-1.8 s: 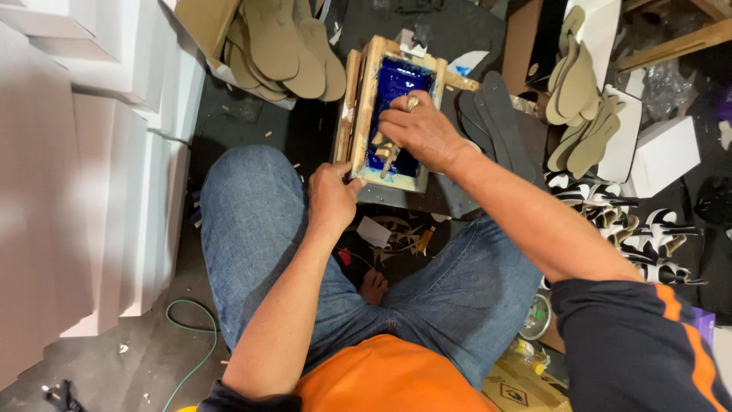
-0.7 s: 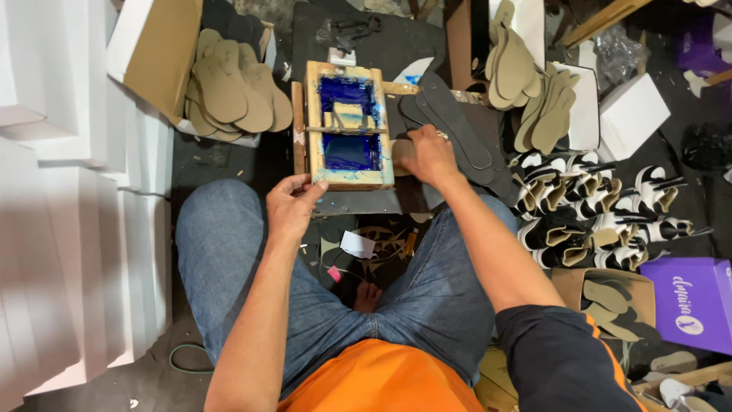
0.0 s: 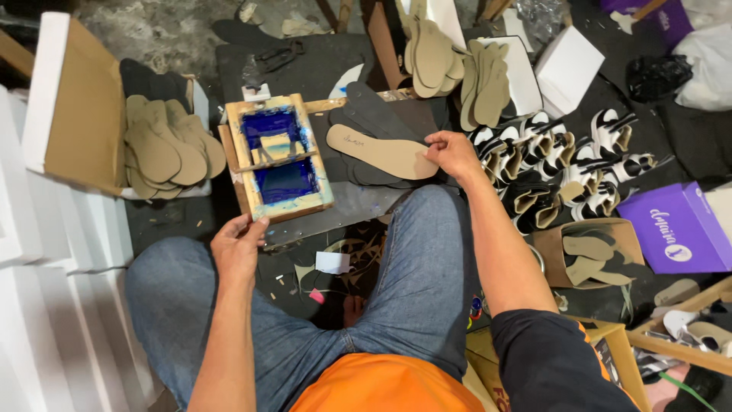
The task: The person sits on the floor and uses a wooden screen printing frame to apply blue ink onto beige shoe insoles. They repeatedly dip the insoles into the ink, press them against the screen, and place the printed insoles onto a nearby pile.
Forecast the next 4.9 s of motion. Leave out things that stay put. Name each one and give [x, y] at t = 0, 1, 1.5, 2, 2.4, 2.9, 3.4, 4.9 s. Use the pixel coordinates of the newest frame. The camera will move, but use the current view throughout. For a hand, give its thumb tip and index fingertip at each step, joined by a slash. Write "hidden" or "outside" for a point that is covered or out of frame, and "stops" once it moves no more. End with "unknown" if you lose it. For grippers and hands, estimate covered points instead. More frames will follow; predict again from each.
beige insole with dark underside: [383, 152] [494, 84] [486, 87] stops
beige insole with dark underside: [381, 116] [381, 116] [404, 107] [398, 154] [387, 160] [382, 152] [345, 161] [344, 168]
left hand: [267, 218]/[252, 215] [269, 220]/[254, 216] [269, 219]/[254, 215] [269, 220]/[253, 216] [268, 218]/[252, 214] [253, 212]/[243, 208] [247, 195]/[240, 196] [248, 195]/[242, 197]
right hand: [428, 152]/[424, 140] [497, 109]/[501, 101] [426, 136]/[431, 113] [376, 196]/[359, 150] [403, 146]/[419, 116] [420, 129]/[424, 125] [368, 160]/[370, 151] [361, 167]/[368, 158]

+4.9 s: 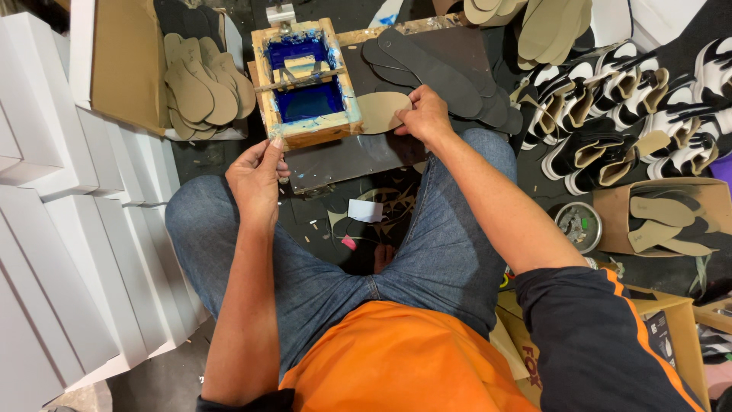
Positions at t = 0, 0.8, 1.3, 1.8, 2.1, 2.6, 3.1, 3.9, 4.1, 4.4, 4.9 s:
wooden screen printing frame: [305, 85] [311, 99] [309, 99] [309, 98] [311, 98] [313, 100] [307, 93] [315, 95] stops
small wooden squeegee: [300, 71] [291, 97] [283, 88] [293, 124] [311, 123] [303, 81] [310, 76] stops
beige insole with dark underside: [381, 112] [386, 105] [386, 105] [386, 105] [384, 106] [381, 109] [377, 112] outside outside [572, 8] [572, 8]
left hand: [278, 139]/[274, 141] [304, 170]/[297, 163] [307, 170]/[300, 164] [306, 169]/[298, 163] [305, 171]/[296, 166] [307, 170]/[301, 166] [295, 159]/[287, 156] stops
right hand: [399, 111]/[407, 101] [322, 112]/[302, 91] [315, 82]/[307, 82] [300, 110]/[296, 120] [315, 105]/[316, 120] [337, 77]/[306, 68] [394, 116]/[402, 84] [565, 55]/[571, 51] [640, 2]/[625, 14] [454, 120]/[460, 83] [465, 91]/[463, 91]

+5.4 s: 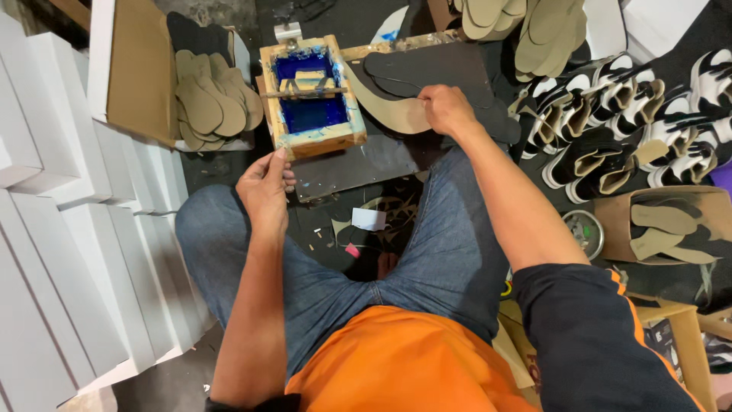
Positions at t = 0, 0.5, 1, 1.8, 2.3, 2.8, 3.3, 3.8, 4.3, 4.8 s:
wooden screen printing frame: [312, 97] [313, 94] [313, 95] [311, 96] [311, 95] [317, 110] stops
small wooden squeegee: [309, 82] [309, 82] [309, 82] [309, 82] [309, 82] [307, 107] [311, 112] [316, 145] [330, 139] [303, 94]
beige insole with dark underside: [387, 106] [393, 123] [378, 119] [376, 118] [378, 118] [388, 110] stops
left hand: [282, 151]/[281, 153] [280, 148]/[285, 148] [281, 149]/[284, 149] [280, 149]/[284, 150] [280, 151]/[285, 150] [302, 178]/[294, 172] [311, 181]/[303, 177] stops
right hand: [425, 99]/[419, 100] [420, 96]/[409, 99] [387, 94]/[381, 92] [387, 93]/[381, 93] [392, 92]/[388, 90] [324, 133]/[307, 98] [333, 120]/[324, 113] [309, 135]/[305, 142] [323, 120]/[326, 137] [320, 92]/[303, 80]

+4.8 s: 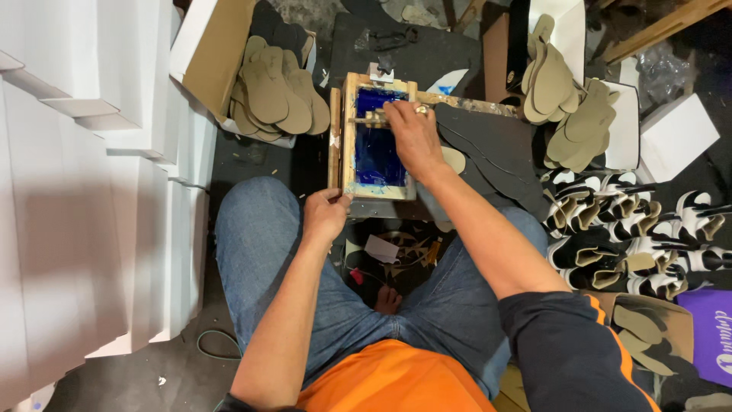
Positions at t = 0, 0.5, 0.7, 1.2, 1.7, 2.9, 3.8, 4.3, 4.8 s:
wooden screen printing frame: [380, 136] [390, 129] [390, 128] [385, 132] [380, 133] [392, 124] [395, 121] [390, 128] [381, 137]
beige insole with dark underside: [452, 160] [437, 165] [437, 163] [494, 160] [608, 130] [585, 133] stops
beige insole with dark underside: hidden [484, 135] [484, 135] [484, 135] [484, 135] [474, 139] [427, 159] [451, 158] [451, 158]
left hand: [355, 194]/[346, 191] [349, 181]/[346, 176] [346, 180]/[345, 175] [335, 177]/[335, 183] [329, 178]/[333, 186] [341, 162]/[344, 177] [343, 158]/[345, 174] [345, 176]/[347, 180] [352, 191]/[345, 195]
right hand: [394, 122]/[384, 106] [444, 172]/[459, 151] [455, 167]/[461, 156] [540, 193]/[542, 187] [612, 186]/[616, 185] [512, 141]/[494, 132] [423, 157]/[418, 147] [460, 119]/[454, 111] [390, 136]/[386, 121]

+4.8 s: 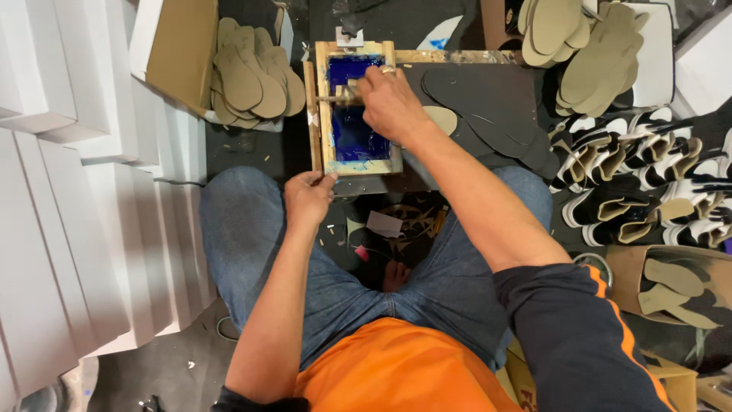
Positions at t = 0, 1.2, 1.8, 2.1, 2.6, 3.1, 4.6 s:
small wooden squeegee: [352, 92] [349, 143] [357, 100] stops
beige insole with dark underside: [439, 120] [439, 120] [439, 120] [422, 127] [457, 120] [493, 115] [632, 60]
left hand: [335, 171]/[330, 175] [337, 177]/[330, 176] [332, 168]/[327, 169] [329, 164]/[326, 164] [327, 164]/[323, 164] [330, 171]/[324, 168] [291, 163]/[294, 169]
right hand: [370, 105]/[363, 89] [343, 126]/[343, 129] [366, 123]/[358, 94] [427, 133]/[434, 101] [498, 121]/[498, 114] [529, 148]/[536, 137] [640, 106]/[646, 126]

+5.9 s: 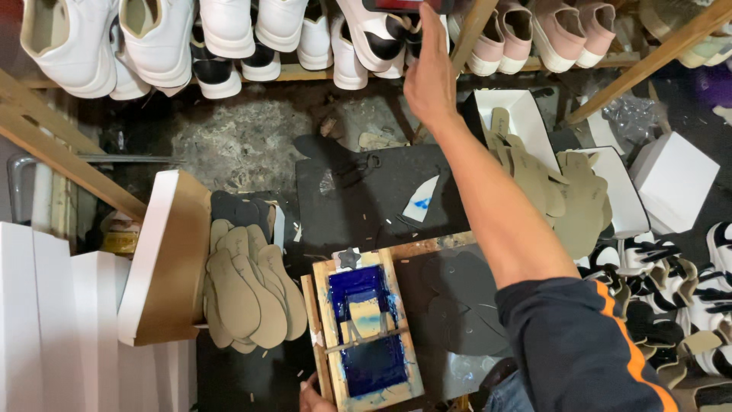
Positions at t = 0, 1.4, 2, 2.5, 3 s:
right hand: [422, 62]/[424, 7] [485, 299]/[496, 274] [445, 104]/[440, 55] [430, 29]/outside [418, 138]/[421, 107]

